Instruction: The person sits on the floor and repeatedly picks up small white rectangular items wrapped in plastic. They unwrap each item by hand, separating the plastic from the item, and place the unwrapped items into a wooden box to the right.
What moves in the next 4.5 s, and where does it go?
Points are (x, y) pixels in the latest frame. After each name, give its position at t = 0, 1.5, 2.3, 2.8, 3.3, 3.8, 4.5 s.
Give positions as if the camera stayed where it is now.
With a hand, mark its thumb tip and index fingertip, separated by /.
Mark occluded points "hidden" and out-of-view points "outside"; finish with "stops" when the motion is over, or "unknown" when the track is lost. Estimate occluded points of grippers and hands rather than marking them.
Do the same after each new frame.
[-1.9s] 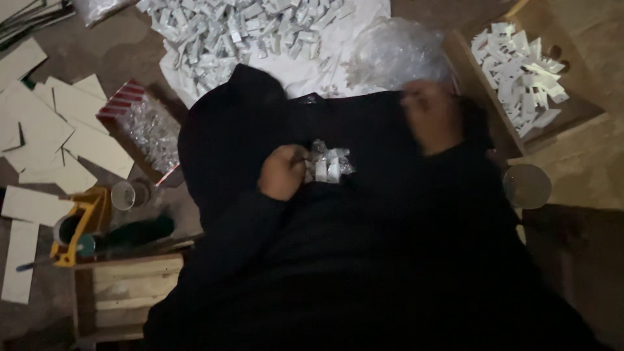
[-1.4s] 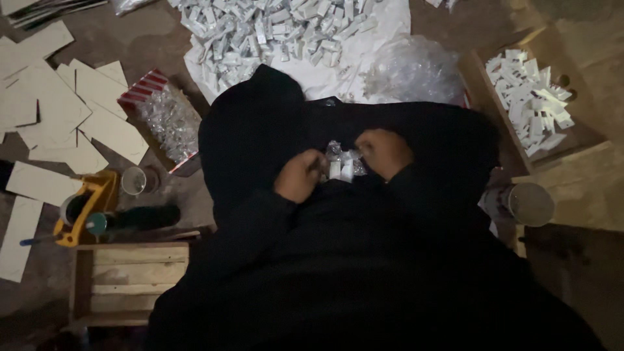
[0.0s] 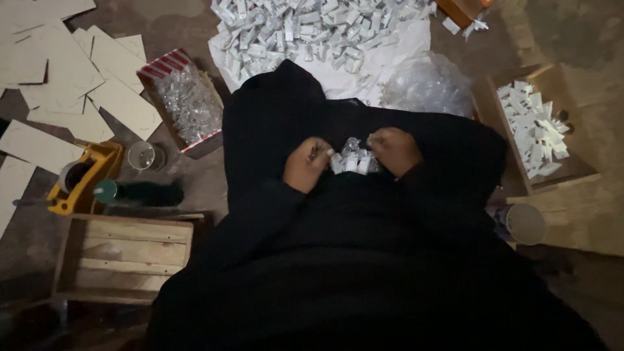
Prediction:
small white rectangular item: (364, 165) (356, 148) (357, 157) (357, 158) (360, 162) (350, 161) (345, 152)
thin blade tool with wooden handle: (314, 153) (321, 147) (305, 167) (306, 165) (312, 165) hidden hidden
left hand: (333, 151)/(329, 148) (321, 158)/(328, 166) (357, 180)/(324, 159) (358, 182)/(332, 164) (358, 187)/(342, 179) (357, 179)/(336, 176) (340, 158)/(335, 128)
right hand: (369, 142)/(370, 140) (361, 135)/(350, 131) (362, 137)/(355, 140) (361, 137)/(359, 143) (363, 142)/(350, 145) (355, 143)/(352, 150) (349, 154)/(333, 149)

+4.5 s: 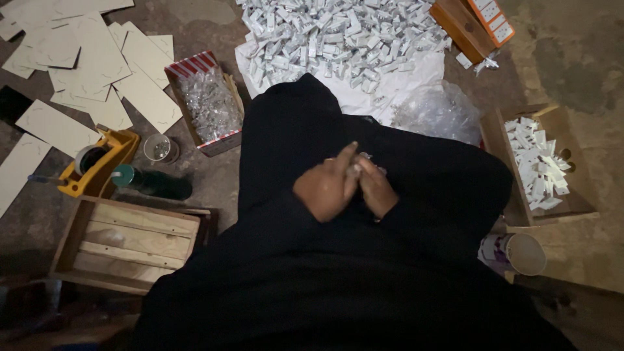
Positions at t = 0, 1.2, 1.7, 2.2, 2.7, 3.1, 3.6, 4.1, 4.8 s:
small white rectangular item: (357, 168) (351, 173) (353, 165) (357, 165) (357, 173) (350, 172) (349, 180) (343, 177) (384, 160)
thin blade tool with wooden handle: hidden hidden hidden hidden (320, 152) (327, 168) (328, 167) hidden hidden
left hand: (355, 172)/(353, 144) (343, 171)/(341, 171) (335, 168)/(337, 168) (345, 174)/(340, 167) (340, 161)/(331, 159) (335, 174)/(333, 170) (337, 168)/(340, 162) (330, 164)/(332, 167) (349, 189)/(344, 186)
right hand: (360, 171)/(345, 164) (344, 182)/(343, 174) (356, 163)/(342, 166) (359, 163)/(351, 161) (356, 167)/(354, 162) (352, 173)/(352, 166) (354, 172)/(345, 164) (345, 183)/(339, 169) (375, 166)/(374, 153)

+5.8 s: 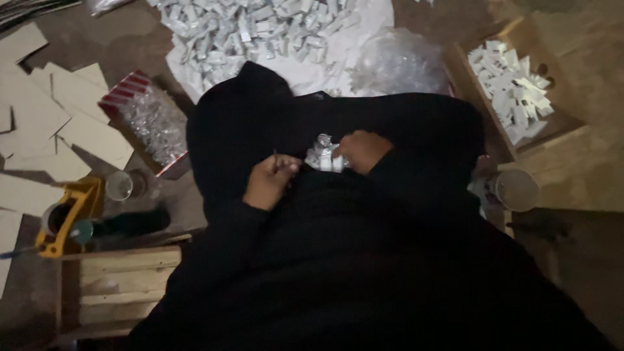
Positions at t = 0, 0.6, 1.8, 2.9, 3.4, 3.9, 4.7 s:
small white rectangular item: (337, 163) (328, 166) (329, 156) (334, 166) (333, 169) (326, 168) (318, 171)
thin blade tool with wooden handle: (275, 160) (289, 168) hidden (281, 179) (272, 184) (275, 183) hidden
clear plastic wrapper: (337, 163) (328, 166) (329, 156) (334, 166) (333, 169) (326, 168) (318, 171)
left hand: (291, 166)/(296, 166) (295, 168)/(300, 168) (298, 174)/(295, 167) (312, 184)/(298, 170) (325, 204)/(295, 170) (323, 195)/(305, 178) (326, 192)/(307, 185)
right hand: (348, 159)/(333, 160) (330, 167)/(325, 164) (333, 130)/(318, 141) (325, 138)/(320, 150) (325, 136)/(320, 155) (318, 134)/(319, 158) (317, 141)/(318, 158)

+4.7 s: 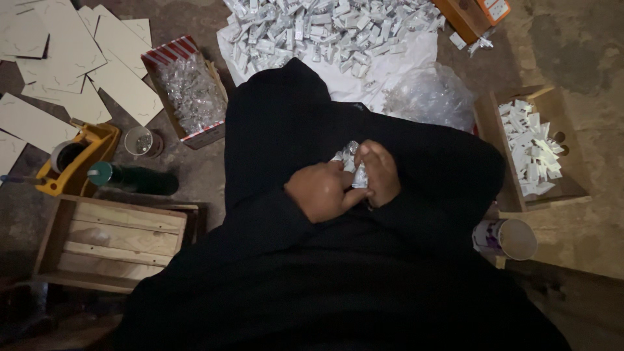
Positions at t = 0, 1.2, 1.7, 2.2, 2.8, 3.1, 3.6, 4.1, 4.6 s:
small white rectangular item: (360, 176) (351, 166) (354, 171) (353, 168) (345, 170) (350, 159) (352, 158) (345, 167) (329, 177)
clear plastic wrapper: (360, 176) (351, 166) (351, 166) (351, 167) (343, 168) (340, 160) (334, 157) (324, 157) (317, 156)
left hand: (368, 197)/(347, 187) (352, 167)/(350, 140) (351, 171)/(354, 157) (349, 172)/(346, 164) (334, 163)/(329, 164) (331, 158)/(330, 162) (327, 155)/(327, 155) (336, 163)/(332, 153) (331, 161)/(330, 158)
right hand: (365, 147)/(360, 164) (353, 152)/(340, 150) (336, 174)/(332, 171) (342, 178)/(337, 158) (339, 176)/(337, 164) (358, 151)/(338, 156) (352, 153)/(339, 154) (344, 161)/(337, 162) (349, 157)/(344, 153)

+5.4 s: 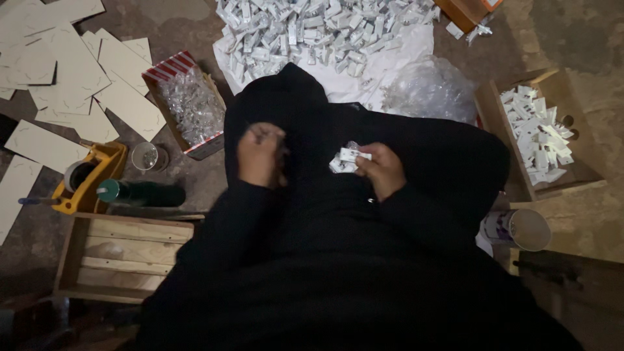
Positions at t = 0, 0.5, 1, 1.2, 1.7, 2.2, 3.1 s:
small white rectangular item: (355, 155) (346, 166) (343, 167) (342, 169) (341, 164) (339, 168) (340, 172)
left hand: (279, 132)/(283, 135) (337, 176)/(334, 166) (339, 174)/(326, 168) (339, 173)/(334, 170) (334, 166)/(331, 170) (336, 170)/(335, 168) (331, 169)/(329, 175)
right hand: (358, 158)/(358, 150) (347, 171)/(348, 149) (342, 179)/(342, 156) (340, 183)/(337, 155) (341, 177)/(342, 150) (335, 185)/(338, 153) (339, 179)/(334, 159)

